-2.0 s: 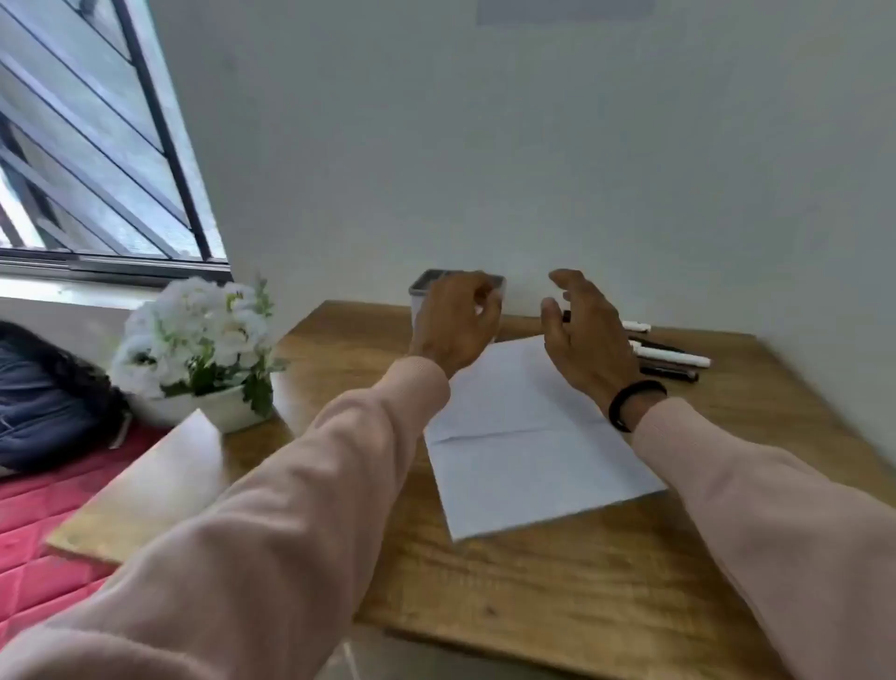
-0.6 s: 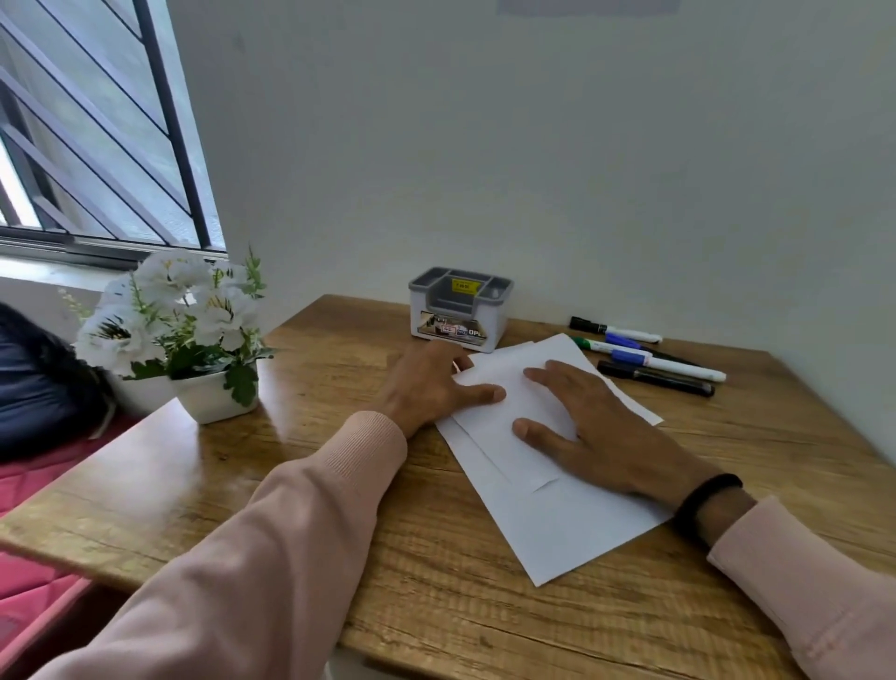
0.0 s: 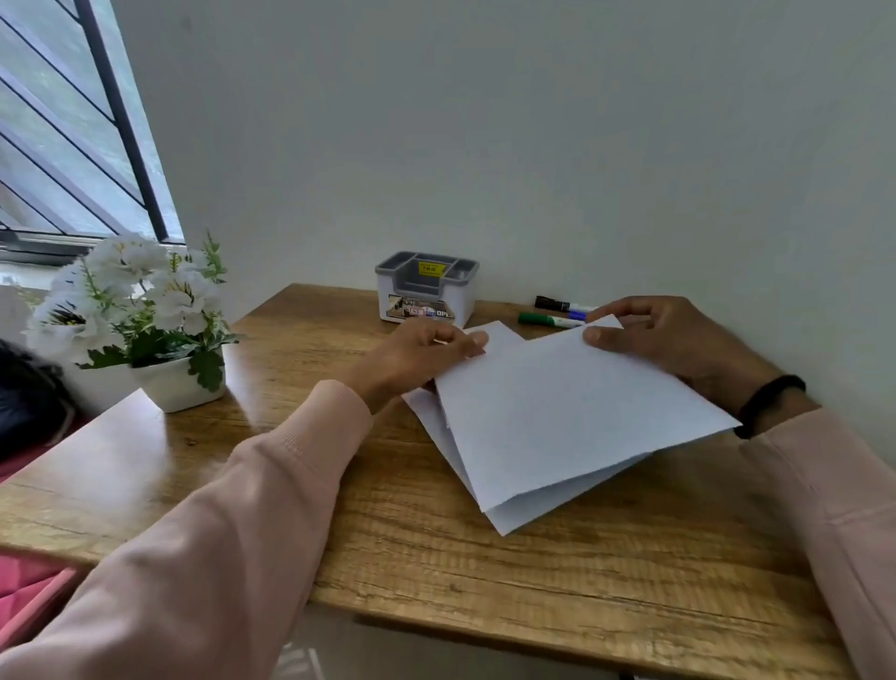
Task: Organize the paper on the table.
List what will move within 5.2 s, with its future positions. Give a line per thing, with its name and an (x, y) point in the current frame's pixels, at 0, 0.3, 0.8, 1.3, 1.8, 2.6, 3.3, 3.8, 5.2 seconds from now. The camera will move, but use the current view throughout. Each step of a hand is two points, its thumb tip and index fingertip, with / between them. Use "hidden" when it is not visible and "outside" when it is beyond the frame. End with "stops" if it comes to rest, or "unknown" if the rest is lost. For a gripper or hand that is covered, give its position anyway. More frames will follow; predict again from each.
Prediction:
folded white paper: (567, 411) (562, 436) (550, 412) (547, 410) (542, 405) (540, 450) (561, 418) (544, 387) (540, 442)
flat white paper sheet: (525, 510) (473, 366) (414, 436) stops
left hand: (479, 333)/(481, 357) (441, 360)/(451, 357) (477, 327)/(468, 334) (471, 363)/(466, 342) (469, 343)/(465, 337) (507, 362)/(505, 359) (488, 355)/(476, 337) (466, 344)/(452, 320) (497, 357)/(489, 367)
right hand: (590, 335)/(589, 323) (581, 359)/(579, 352) (581, 342)/(583, 326) (584, 338)/(585, 322) (584, 333)/(583, 322) (522, 361)/(519, 357) (574, 328)/(580, 328) (589, 325)/(590, 312) (559, 353)/(556, 343)

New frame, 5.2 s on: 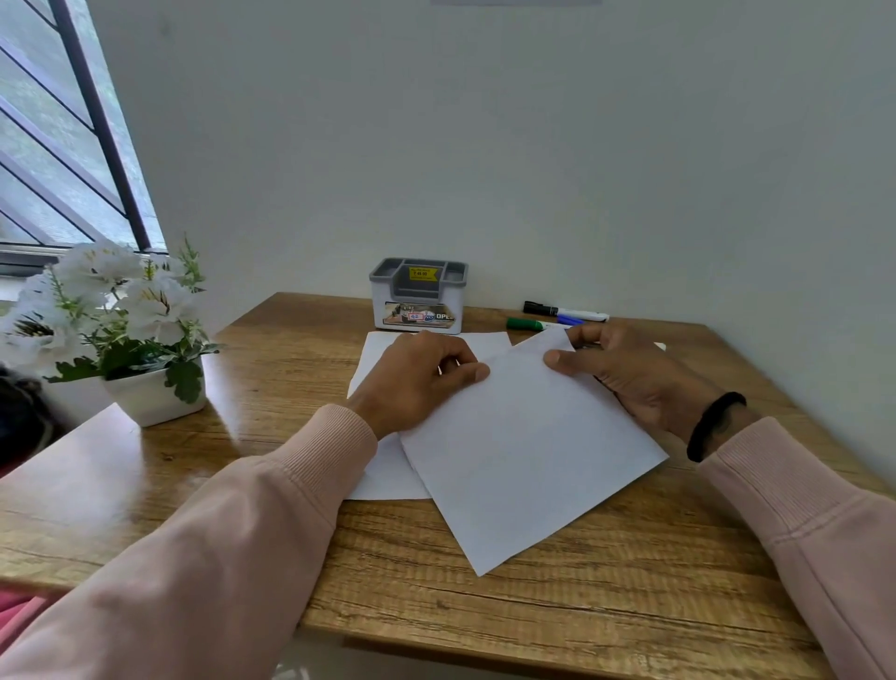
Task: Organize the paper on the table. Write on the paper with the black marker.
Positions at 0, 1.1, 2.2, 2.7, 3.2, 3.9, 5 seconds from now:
folded white paper: (525, 449) (603, 476) (591, 492) stops
black marker: hidden (567, 348) (599, 348) (531, 317) (531, 355) (532, 363) (518, 344)
black marker cap: hidden (560, 347) (565, 342) (496, 290) (491, 310) (483, 340) (351, 345)
left hand: (484, 363)/(477, 373) (520, 430)/(532, 404) (496, 371)/(495, 365) (478, 313)/(480, 299) (485, 329)/(494, 344) (480, 326)/(486, 347) (355, 348)/(359, 336)
right hand: (547, 358)/(543, 347) (562, 377)/(581, 367) (609, 352)/(602, 339) (521, 315)/(514, 330) (493, 344)/(535, 376) (490, 350)/(544, 386) (519, 361)/(514, 327)

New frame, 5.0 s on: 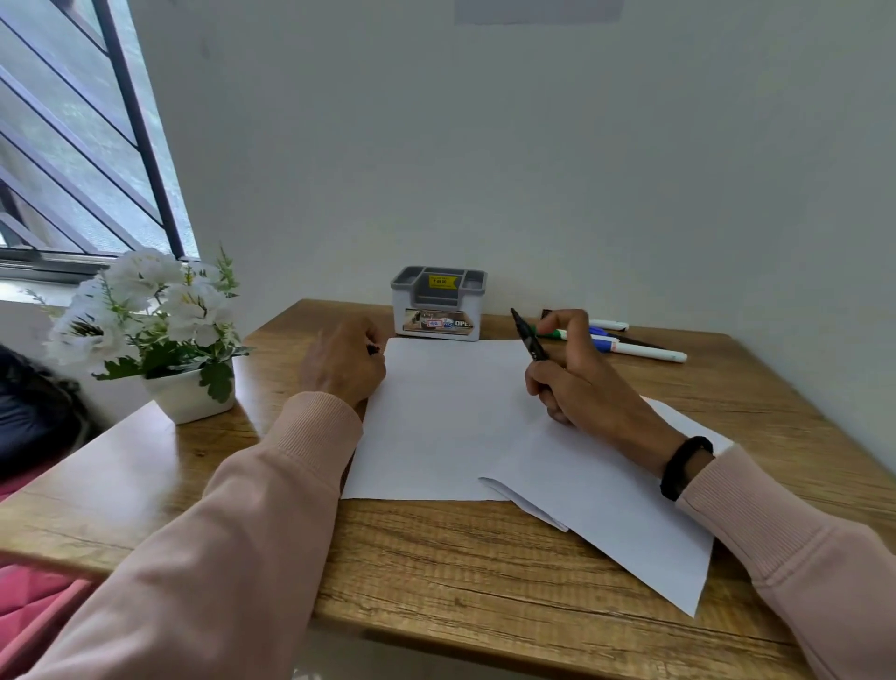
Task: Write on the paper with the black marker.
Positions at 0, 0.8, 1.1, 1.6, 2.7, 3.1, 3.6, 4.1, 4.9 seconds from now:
black marker: (536, 351) (583, 350) (597, 384) (554, 423) (536, 423) (540, 419) (541, 417) (544, 413) (549, 410)
black marker cap: (372, 349) (358, 368) stops
left hand: (376, 353)/(380, 342) (520, 462)/(543, 425) (511, 459)/(528, 423) (496, 434)/(513, 428) (478, 446)/(508, 421) stops
right hand: (536, 367)/(532, 334) (550, 332)/(570, 323) (568, 355)/(527, 374) (501, 447)/(502, 437) (484, 453)/(492, 453) (491, 446)/(499, 451) (492, 440)/(498, 445) (496, 434)/(504, 443) (500, 429)/(513, 440)

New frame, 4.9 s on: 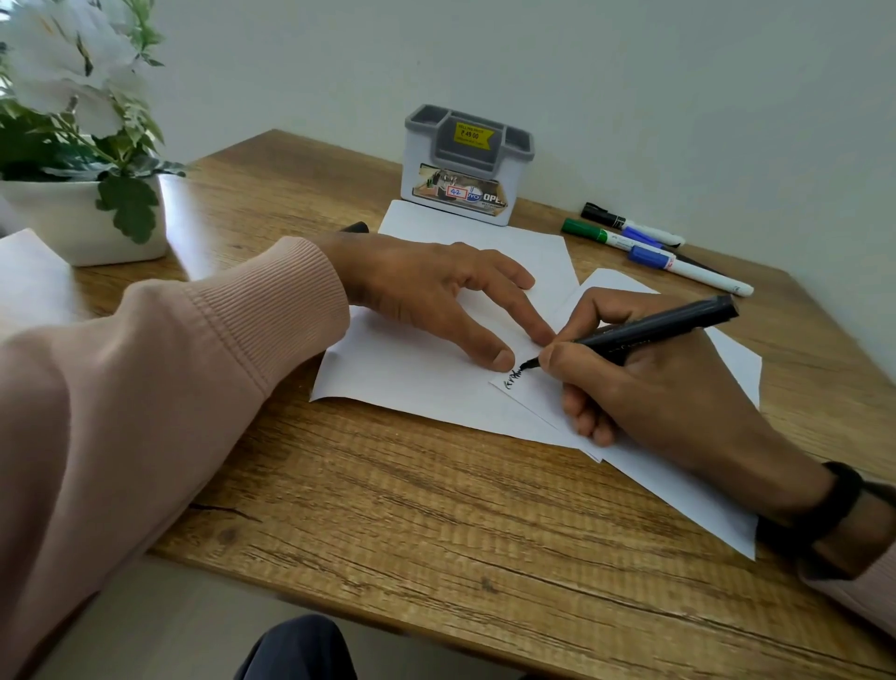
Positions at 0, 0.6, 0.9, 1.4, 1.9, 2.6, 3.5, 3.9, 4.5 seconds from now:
black marker: (634, 334) (635, 330) (637, 328) (639, 326) (711, 295) (661, 286) (620, 305) (603, 308) (593, 328)
black marker cap: (354, 229) (354, 229) (354, 229) (354, 229) (394, 211) (456, 183) (520, 251) (534, 264) (546, 301)
left hand: (514, 365)/(561, 340) (512, 364)/(560, 331) (513, 365)/(561, 330) (513, 362)/(560, 329) (483, 218)/(480, 209) (448, 212)/(459, 181) (508, 263)/(541, 234) (509, 266)/(550, 234) (526, 284)/(591, 188)
right hand: (548, 347)/(563, 364) (554, 342)/(565, 359) (557, 336)/(567, 355) (556, 334)/(564, 351) (616, 283)/(617, 297) (649, 259)/(632, 262) (599, 299)/(592, 271) (585, 307)/(576, 278) (572, 321)/(563, 306)

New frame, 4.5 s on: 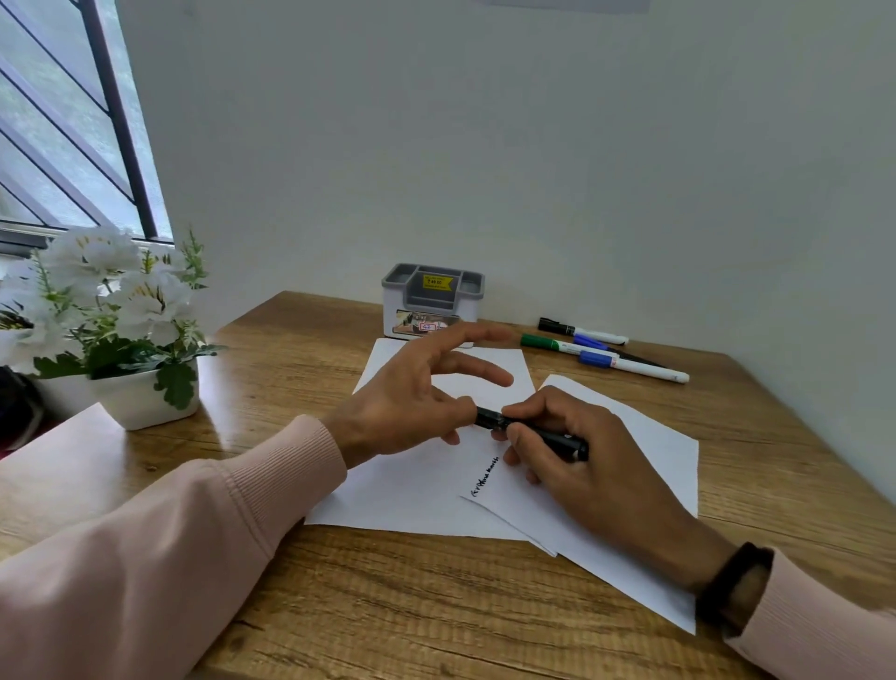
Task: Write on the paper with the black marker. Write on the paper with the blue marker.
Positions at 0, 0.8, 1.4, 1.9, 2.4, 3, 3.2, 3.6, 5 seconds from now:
black marker: (532, 433) (554, 390) (563, 358) (496, 388) (515, 222) (480, 269) (475, 282) stops
black marker cap: (486, 418) (498, 362) (500, 333) (493, 326) (535, 185) (492, 254) (479, 273) stops
blue marker with white barrel: (634, 367) (634, 367) (634, 367) (634, 367) hidden hidden hidden (620, 368) (541, 375)
blue marker cap: (595, 359) (595, 359) (595, 359) (595, 359) (595, 359) (595, 359) (595, 359) (598, 364) (474, 342)
left hand: (472, 405)/(507, 331) (472, 355)/(480, 352) (483, 332)/(483, 321) (470, 318)/(484, 303) (438, 358)/(437, 346) (442, 360)/(440, 348) (442, 364)/(441, 354) (443, 367)/(443, 371) (485, 315)/(498, 329)
right hand: (512, 430)/(504, 419) (541, 392)/(535, 358) (554, 348)/(549, 355) (488, 411)/(490, 392) (491, 241)/(504, 239) (448, 265)/(478, 257) (527, 248)/(534, 264) (619, 365)/(624, 361) (545, 370)/(547, 407)

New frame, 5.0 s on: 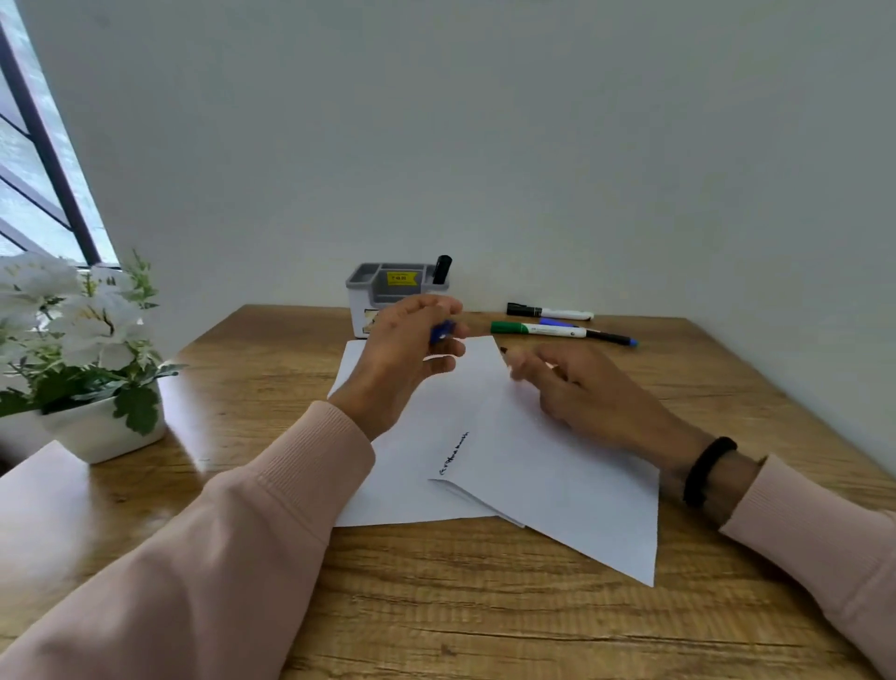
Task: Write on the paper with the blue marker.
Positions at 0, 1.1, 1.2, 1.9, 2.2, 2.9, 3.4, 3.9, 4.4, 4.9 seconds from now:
blue marker with white barrel: (511, 355) (501, 415) (507, 404) (497, 401) (500, 400) (502, 396) (506, 391) (565, 356) (495, 384) (498, 377)
blue marker cap: (442, 331) hidden hidden hidden hidden hidden hidden hidden (428, 354) (441, 362)
left hand: (450, 303)/(464, 315) (470, 431)/(488, 401) (471, 430)/(489, 402) (474, 421)/(486, 402) (474, 419)/(486, 400) (473, 420)/(487, 402) (473, 421)/(486, 402) (466, 367)/(476, 369) (425, 355)/(452, 335) (445, 355)/(470, 364)
right hand: (514, 349)/(521, 386) (492, 434)/(486, 431) (496, 426)/(495, 425) (490, 419)/(499, 427) (493, 417)/(501, 428) (492, 410)/(500, 420) (492, 402)/(502, 415) (539, 357)/(540, 348) (502, 382)/(497, 364) (493, 379)/(483, 365)

